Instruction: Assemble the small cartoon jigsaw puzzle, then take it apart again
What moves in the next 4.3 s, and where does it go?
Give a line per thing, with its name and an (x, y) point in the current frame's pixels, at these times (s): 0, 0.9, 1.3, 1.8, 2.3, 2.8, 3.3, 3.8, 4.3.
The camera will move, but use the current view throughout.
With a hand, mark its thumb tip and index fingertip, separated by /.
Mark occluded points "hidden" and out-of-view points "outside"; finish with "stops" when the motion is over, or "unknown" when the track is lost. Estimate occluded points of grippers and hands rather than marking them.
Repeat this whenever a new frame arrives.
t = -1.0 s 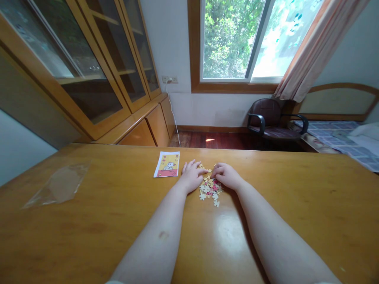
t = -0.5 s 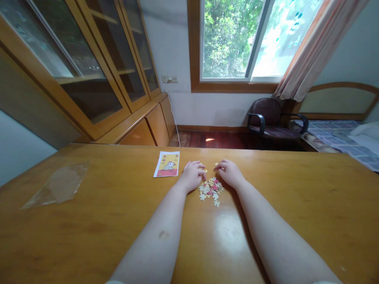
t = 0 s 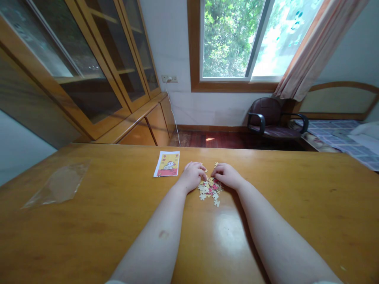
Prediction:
yellow jigsaw piece: (212, 177) (217, 168) hidden hidden hidden hidden hidden hidden hidden
yellow jigsaw piece: hidden (207, 178) (207, 178) (205, 169) (204, 168) hidden hidden hidden hidden
pale yellow jigsaw piece: hidden hidden hidden (211, 180) (212, 177) (219, 167) hidden hidden hidden
pale yellow jigsaw piece: hidden hidden hidden hidden hidden hidden (211, 178) (220, 165) hidden
left hand: (200, 175)/(207, 181) (208, 179)/(207, 177) (207, 179)/(207, 178) (202, 173)/(203, 174) (202, 174)/(205, 170) (201, 172)/(204, 170) (202, 172)/(206, 171) (204, 178)/(209, 175) (207, 178)/(206, 177)
right hand: (217, 176)/(212, 178) (219, 163)/(220, 170) (212, 178)/(212, 178) (211, 181)/(213, 179) (211, 178)/(216, 177) (219, 167)/(222, 169) (210, 181)/(214, 181) (220, 166)/(222, 169) (210, 177)/(211, 177)

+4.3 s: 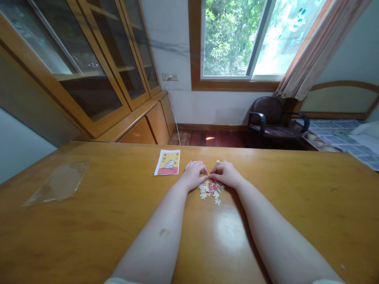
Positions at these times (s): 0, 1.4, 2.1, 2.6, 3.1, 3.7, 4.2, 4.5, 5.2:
yellow patterned jigsaw piece: (209, 175) (207, 175) (215, 170) (218, 167) (218, 166) hidden hidden hidden hidden
pink and yellow jigsaw piece: hidden hidden hidden hidden (218, 175) (216, 168) (209, 169) (199, 167) (198, 170)
left hand: (207, 177)/(207, 175) (201, 171)/(206, 173) (201, 170)/(206, 171) (201, 171)/(205, 172) (201, 170)/(205, 171) (204, 172)/(207, 169) (205, 171)/(208, 172) (199, 167)/(201, 166) (195, 167)/(197, 165)
right hand: (210, 176)/(212, 176) (209, 176)/(209, 180) (214, 167)/(213, 177) (219, 162)/(223, 174) (219, 177)/(220, 174) (216, 170)/(217, 168) (212, 169)/(209, 167) (220, 170)/(217, 169) (216, 173)/(214, 172)

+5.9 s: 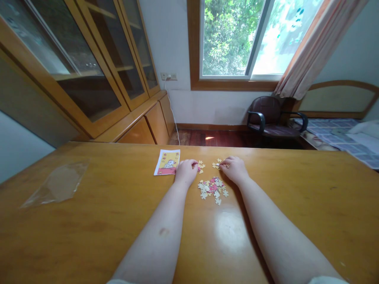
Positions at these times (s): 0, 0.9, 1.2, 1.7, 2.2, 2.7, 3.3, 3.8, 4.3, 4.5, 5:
pink and white jigsaw piece: hidden (214, 176) (211, 170) (209, 168) (207, 171) (206, 173) (206, 173) hidden hidden hidden hidden
left hand: (195, 166)/(197, 164) (196, 165)/(199, 165) (209, 172)/(210, 168) (206, 170)/(208, 165) (200, 170)/(203, 170) (199, 169)/(204, 169) (201, 170)/(206, 169) (201, 170)/(206, 168) (202, 170)/(208, 168) (198, 167)/(205, 166) (198, 168)/(204, 167)
right hand: (222, 165)/(220, 167) (215, 179)/(215, 178) (211, 171)/(212, 172) (210, 169)/(209, 167) (208, 172)/(205, 172) (214, 169)/(212, 169) (215, 168)/(213, 170) (217, 167)/(214, 168) (211, 172)/(208, 167) (210, 173)/(206, 171) (213, 166)/(214, 171)

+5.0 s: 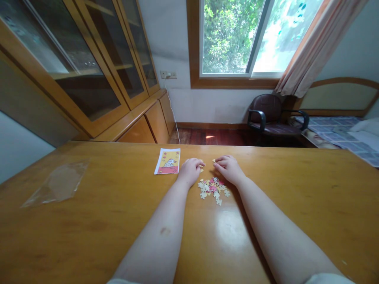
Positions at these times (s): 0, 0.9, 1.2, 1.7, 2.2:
right hand: (214, 165)/(214, 170) (214, 176)/(218, 176) (220, 164)/(223, 167) (213, 168)/(213, 169) (212, 177)/(213, 175)

